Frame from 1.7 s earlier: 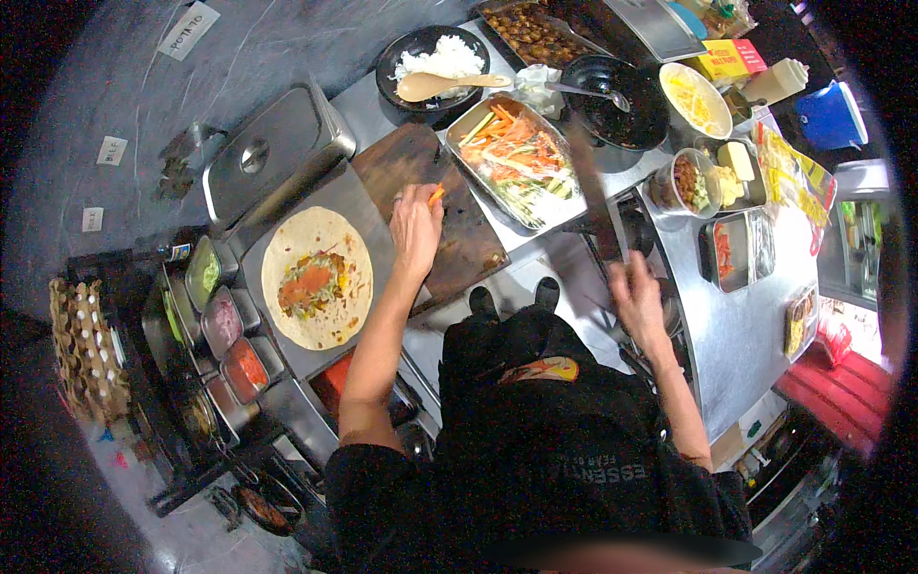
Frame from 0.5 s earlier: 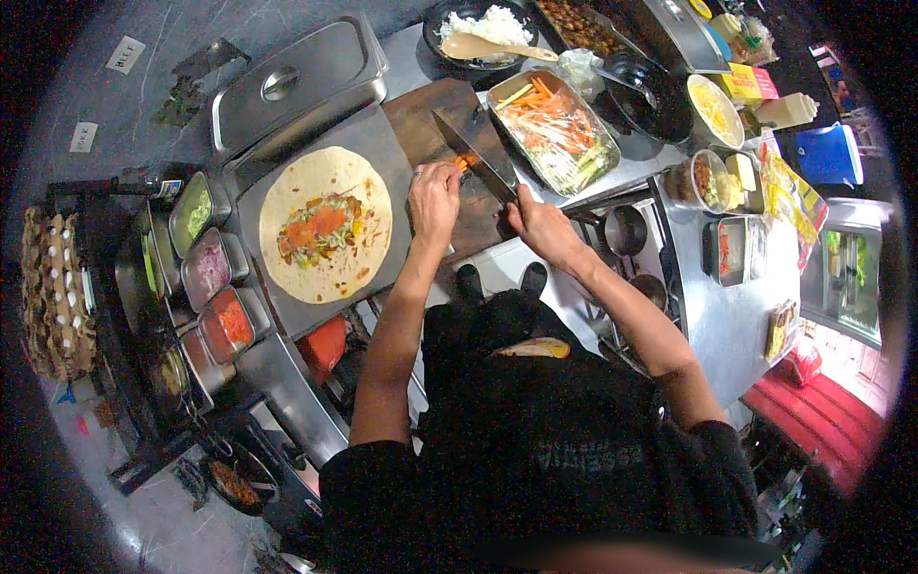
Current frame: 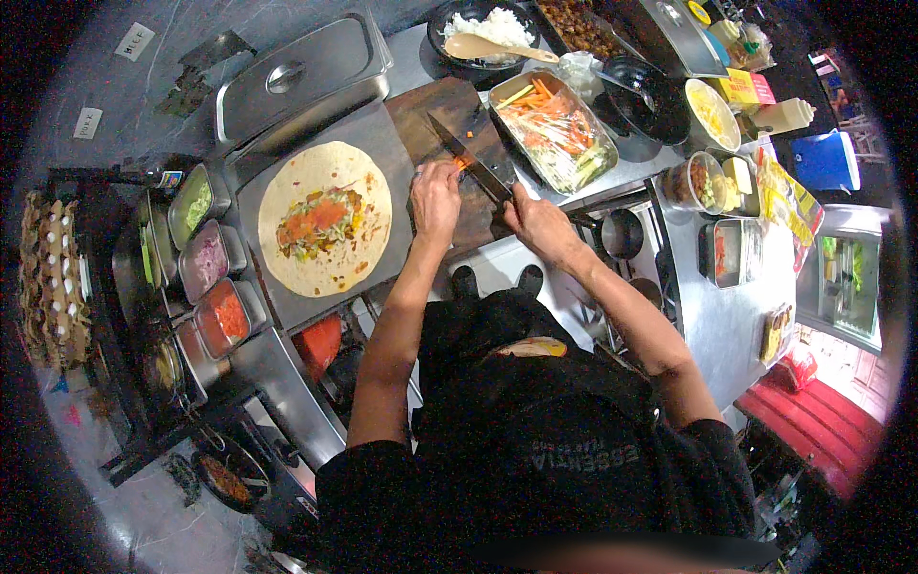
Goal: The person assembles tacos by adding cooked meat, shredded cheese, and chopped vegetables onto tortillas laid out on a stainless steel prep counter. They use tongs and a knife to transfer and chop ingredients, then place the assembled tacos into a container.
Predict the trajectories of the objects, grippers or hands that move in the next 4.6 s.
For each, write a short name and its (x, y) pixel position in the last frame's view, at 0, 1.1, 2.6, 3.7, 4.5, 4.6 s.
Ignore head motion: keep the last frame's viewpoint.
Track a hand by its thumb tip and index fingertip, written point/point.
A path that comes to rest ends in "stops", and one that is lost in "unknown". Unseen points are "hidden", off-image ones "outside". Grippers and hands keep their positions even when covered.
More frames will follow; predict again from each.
large kitchen knife with wooden handle: (479, 168) (475, 172) (468, 192) (467, 199) (487, 183) (488, 183)
left hand: (454, 173)/(453, 168) (444, 183)/(445, 179) (437, 188)/(435, 185) (435, 194)/(431, 186) (445, 184)/(440, 175) (445, 186)/(441, 177)
right hand: (506, 209)/(518, 202) (504, 213)/(518, 205) (495, 224)/(509, 215) (495, 228)/(509, 219) (513, 229)/(526, 221) (515, 229)/(528, 221)

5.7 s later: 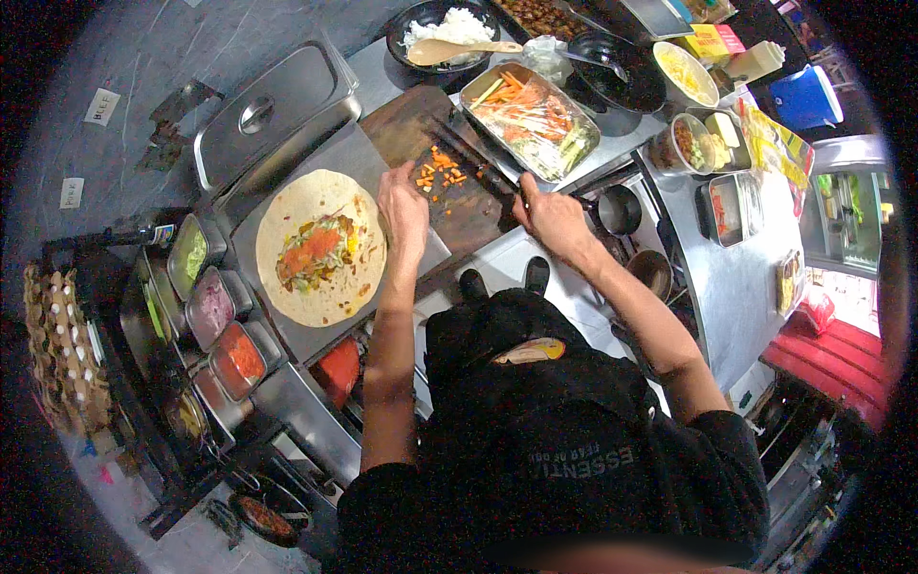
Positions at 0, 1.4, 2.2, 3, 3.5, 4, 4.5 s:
large kitchen knife with wooden handle: (485, 164) (474, 169) (498, 188) (491, 186) (496, 199) (476, 230) (556, 186)
bunch of orange carrot pieces: (439, 172) (450, 173) (444, 174) (442, 176) (446, 177) (433, 185) (532, 124)
left hand: (408, 184)/(410, 165) (431, 168)/(431, 163) (434, 196)/(420, 182) (437, 176)/(424, 167) (454, 191)/(437, 154) (441, 201)/(432, 172) (531, 141)/(531, 108)
right hand: (516, 202)/(527, 189) (508, 215)/(520, 206) (520, 218)/(525, 225) (514, 221)/(517, 222) (513, 234)/(507, 228) (491, 254)/(489, 239) (575, 222)/(558, 213)

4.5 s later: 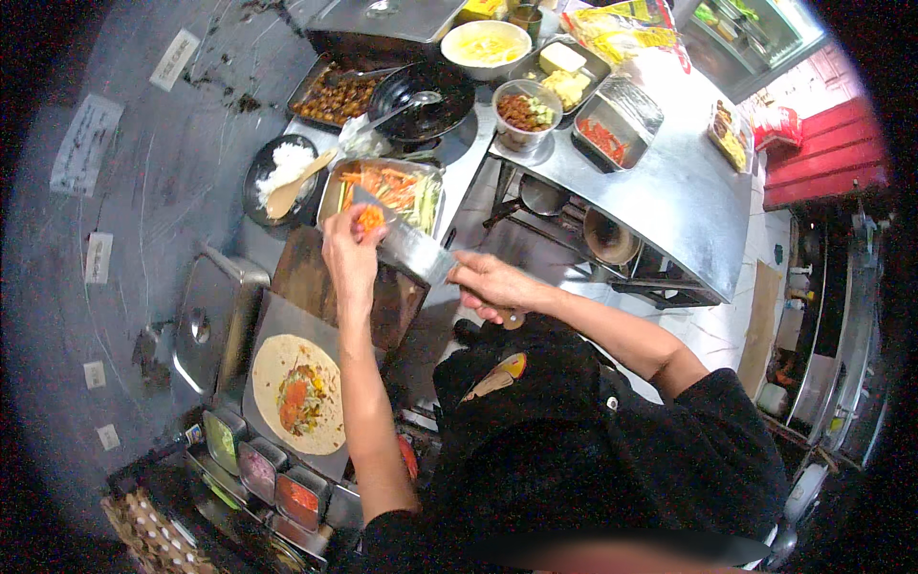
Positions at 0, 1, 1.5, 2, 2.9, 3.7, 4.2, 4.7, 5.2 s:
large kitchen knife with wooden handle: (420, 254) (568, 121) (574, 120) (562, 123) (415, 313) (532, 195) (678, 149) (764, 184) (783, 188)
bunch of orange carrot pieces: (370, 220) (534, 99) (536, 111) (526, 107) (526, 107) (526, 107) (526, 107) (553, 171) (693, 112)
round clear plastic tub of meat and vegetables: (525, 115) (525, 115) (525, 115) (525, 115) (525, 115) (525, 115) (507, 125) (517, 183) (682, 111)
left hand: (381, 231)/(362, 206) (523, 107)/(520, 92) (531, 102)/(528, 100) (432, 130)/(442, 118) (356, 315)/(344, 305) (478, 144)/(474, 131) (474, 118)/(457, 101) (491, 169)/(497, 158) (667, 101)/(662, 90)
right hand: (450, 274)/(441, 270) (596, 161)/(605, 161) (598, 159)/(606, 158) (582, 156)/(576, 165) (452, 324)/(452, 317) (561, 227)/(561, 213) (681, 190)/(685, 181) (750, 193)/(754, 195) (768, 202)/(772, 202)

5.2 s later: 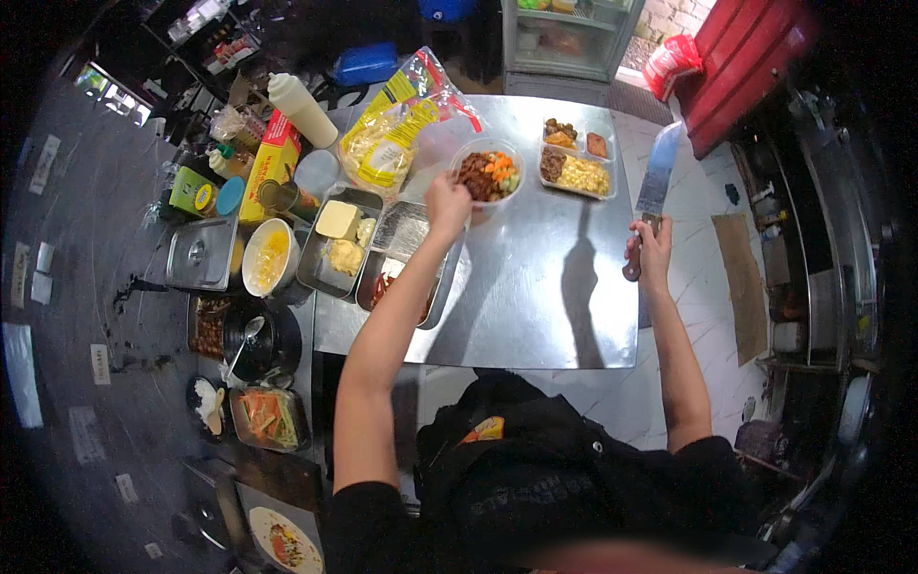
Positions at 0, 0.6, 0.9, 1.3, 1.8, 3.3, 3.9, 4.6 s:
large kitchen knife with wooden handle: (656, 187) (450, 196) (263, 508) outside outside outside outside hidden
left hand: (457, 185)/(451, 170) (409, 336)/(417, 326) (389, 522)/(385, 517) outside outside outside outside outside
right hand: (639, 221)/(647, 214) (475, 245)/(463, 260) (295, 498)/(277, 485) outside outside outside outside outside

